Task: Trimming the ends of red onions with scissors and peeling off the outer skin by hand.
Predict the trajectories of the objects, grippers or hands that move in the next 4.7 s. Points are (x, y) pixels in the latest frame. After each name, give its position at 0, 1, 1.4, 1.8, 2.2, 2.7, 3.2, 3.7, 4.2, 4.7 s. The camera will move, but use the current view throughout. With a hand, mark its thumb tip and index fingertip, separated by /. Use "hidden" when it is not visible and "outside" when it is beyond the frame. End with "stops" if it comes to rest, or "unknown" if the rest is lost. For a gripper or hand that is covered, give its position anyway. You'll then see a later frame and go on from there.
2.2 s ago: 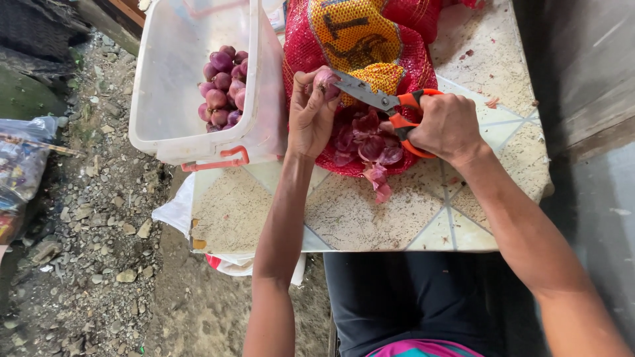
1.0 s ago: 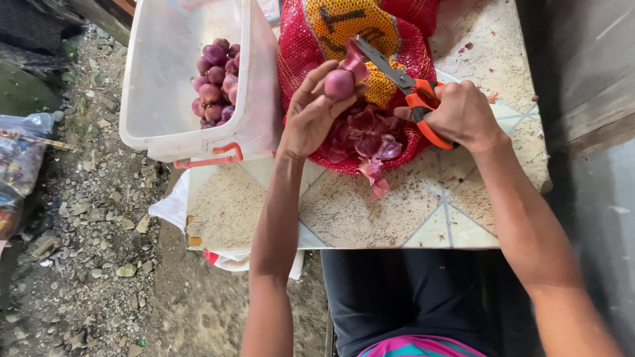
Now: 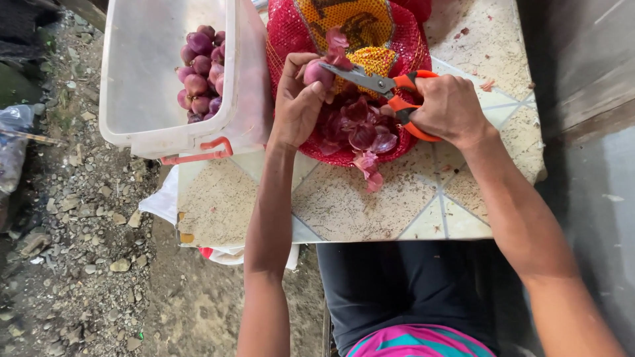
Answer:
orange-handled scissors: (382, 85) (396, 93) (398, 91) (391, 96) (392, 95) (389, 97) (406, 71) (373, 46) (370, 58) (384, 50)
red onion: (319, 74) (332, 78) (339, 81) (332, 78) (335, 80) (333, 82) (333, 75) (334, 84) (347, 93) (344, 82)
left hand: (321, 86)/(316, 62) (326, 83)/(327, 68) (334, 91)/(333, 73) (325, 85)/(326, 67) (328, 86)/(329, 69) (325, 87)/(330, 66) (328, 86)/(327, 56) (346, 102)/(326, 73) (358, 109)/(342, 80) (332, 88)/(338, 70)
right hand: (389, 108)/(427, 110) (395, 130)/(427, 123) (398, 126)/(431, 120) (392, 134)/(426, 126) (393, 133)/(428, 124) (415, 131)/(424, 127) (395, 114)/(418, 122) (351, 99)/(356, 72) (365, 93)/(370, 94) (381, 93)/(389, 94)

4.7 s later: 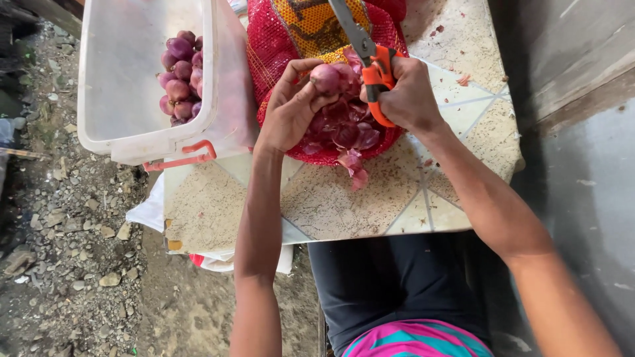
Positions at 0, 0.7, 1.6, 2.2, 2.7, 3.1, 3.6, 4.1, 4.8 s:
orange-handled scissors: (364, 47) (355, 71) (348, 86) (371, 73) (363, 85) (361, 82) (367, 81) stops
red onion: (325, 79) (287, 63) (279, 72) (292, 71) (302, 83) (300, 70) (281, 68) (304, 79) (291, 77)
left hand: (314, 86)/(319, 68) (293, 84)/(273, 53) (305, 83)/(273, 62) (313, 87)/(285, 64) (321, 87)/(290, 64) (320, 83)/(287, 66) (300, 89)/(281, 48) (329, 83)/(302, 60) (313, 75)/(282, 59)
right hand: (363, 90)/(371, 90) (346, 117)/(357, 99) (370, 101)/(399, 109) (373, 111)/(425, 99) (370, 113)/(421, 103) (398, 86)/(415, 104) (373, 102)/(416, 93) unknown

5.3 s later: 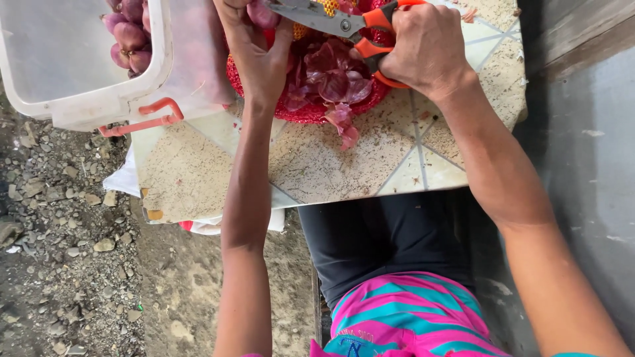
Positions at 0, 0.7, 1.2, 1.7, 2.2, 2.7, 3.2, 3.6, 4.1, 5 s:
orange-handled scissors: (345, 25) (354, 17) (356, 16) (360, 5) (365, 11) (357, 22) (362, 6) (356, 20) (354, 19) (368, 2)
red onion: (263, 13) (262, 0) (275, 1) outside outside (279, 3) (267, 1) (271, 3) (272, 4) hidden
left hand: (291, 17)/outside (283, 12)/outside (294, 15)/outside (288, 14)/outside (275, 12)/outside (289, 21)/outside (273, 17)/outside (274, 18)/outside (276, 21)/outside (118, 22)/(127, 41)
right hand: (390, 42)/(404, 41) (354, 48)/(399, 27) (391, 31)/(417, 31) (358, 42)/(420, 27) (362, 56)/(428, 35) (373, 46)/(420, 44) (361, 49)/(418, 33) (359, 53)/(418, 40) (385, 35)/(414, 38) (370, 34)/(404, 15)

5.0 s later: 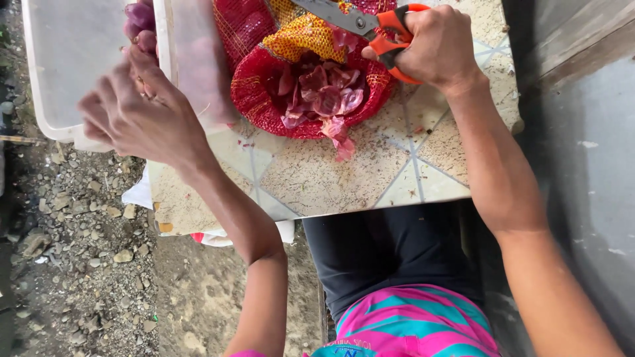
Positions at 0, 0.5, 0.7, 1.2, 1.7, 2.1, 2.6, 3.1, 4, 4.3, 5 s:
orange-handled scissors: (361, 23) (363, 16) (364, 13) (366, 16) (365, 18) (366, 23) (356, 39) (348, 51) stops
red onion: hidden hidden hidden hidden (278, 60) (278, 43) (265, 45) (279, 48) stops
left hand: (132, 54)/(141, 68) (307, 84)/(314, 44) (312, 68)/(314, 29) (305, 74)/(310, 57) (298, 77)/(294, 49) (293, 59)/(280, 25) (271, 38)/(283, 26) (285, 50)/(296, 29) (285, 38)/(297, 27) stops

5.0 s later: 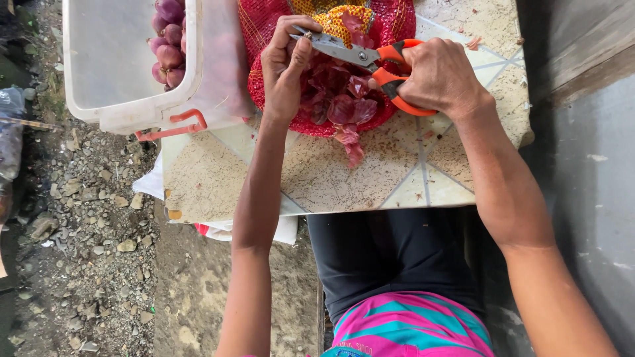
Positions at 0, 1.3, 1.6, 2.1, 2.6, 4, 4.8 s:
orange-handled scissors: (363, 57) (363, 57) (365, 55) (365, 57) (365, 61) (360, 59) (360, 80)
red onion: (298, 47) (296, 50) (297, 54) (296, 57) (296, 62) (288, 54) (285, 69)
left hand: (306, 38)/(319, 31) (307, 40)/(318, 34) (312, 44)/(319, 37) (315, 50)/(319, 47) (319, 55)/(312, 59) (310, 48)/(287, 38) (306, 79)/(289, 57)
right hand: (413, 77)/(426, 81) (403, 72)/(422, 81) (414, 71)/(425, 73) (411, 68)/(422, 68) (415, 69)/(425, 70) (389, 81)/(395, 88) (367, 110)/(400, 110)

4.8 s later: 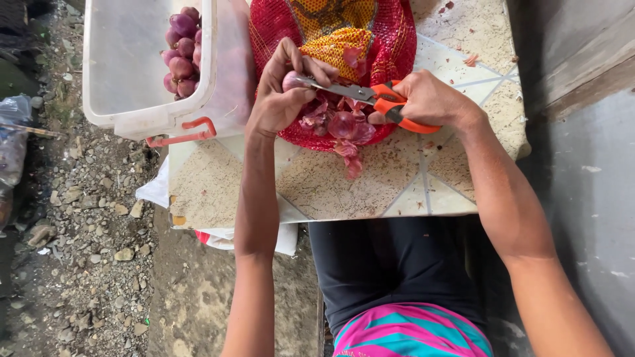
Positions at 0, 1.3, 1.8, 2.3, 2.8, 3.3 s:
orange-handled scissors: (364, 94) (375, 80) (380, 67) (371, 76) (373, 73) (375, 69)
red onion: (295, 83) (283, 51) (292, 51) (304, 70) (306, 71) (293, 67)
left hand: (314, 93)/(298, 72) (286, 74)/(282, 32) (283, 41)/(301, 38) (271, 52)/(317, 68) (272, 54)/(318, 68) (255, 50)/(309, 65)
right hand: (371, 123)/(402, 123) (376, 103)/(414, 97) (378, 97)/(415, 90) (375, 107)/(401, 83) (379, 90)/(417, 82) (376, 96)/(419, 84)

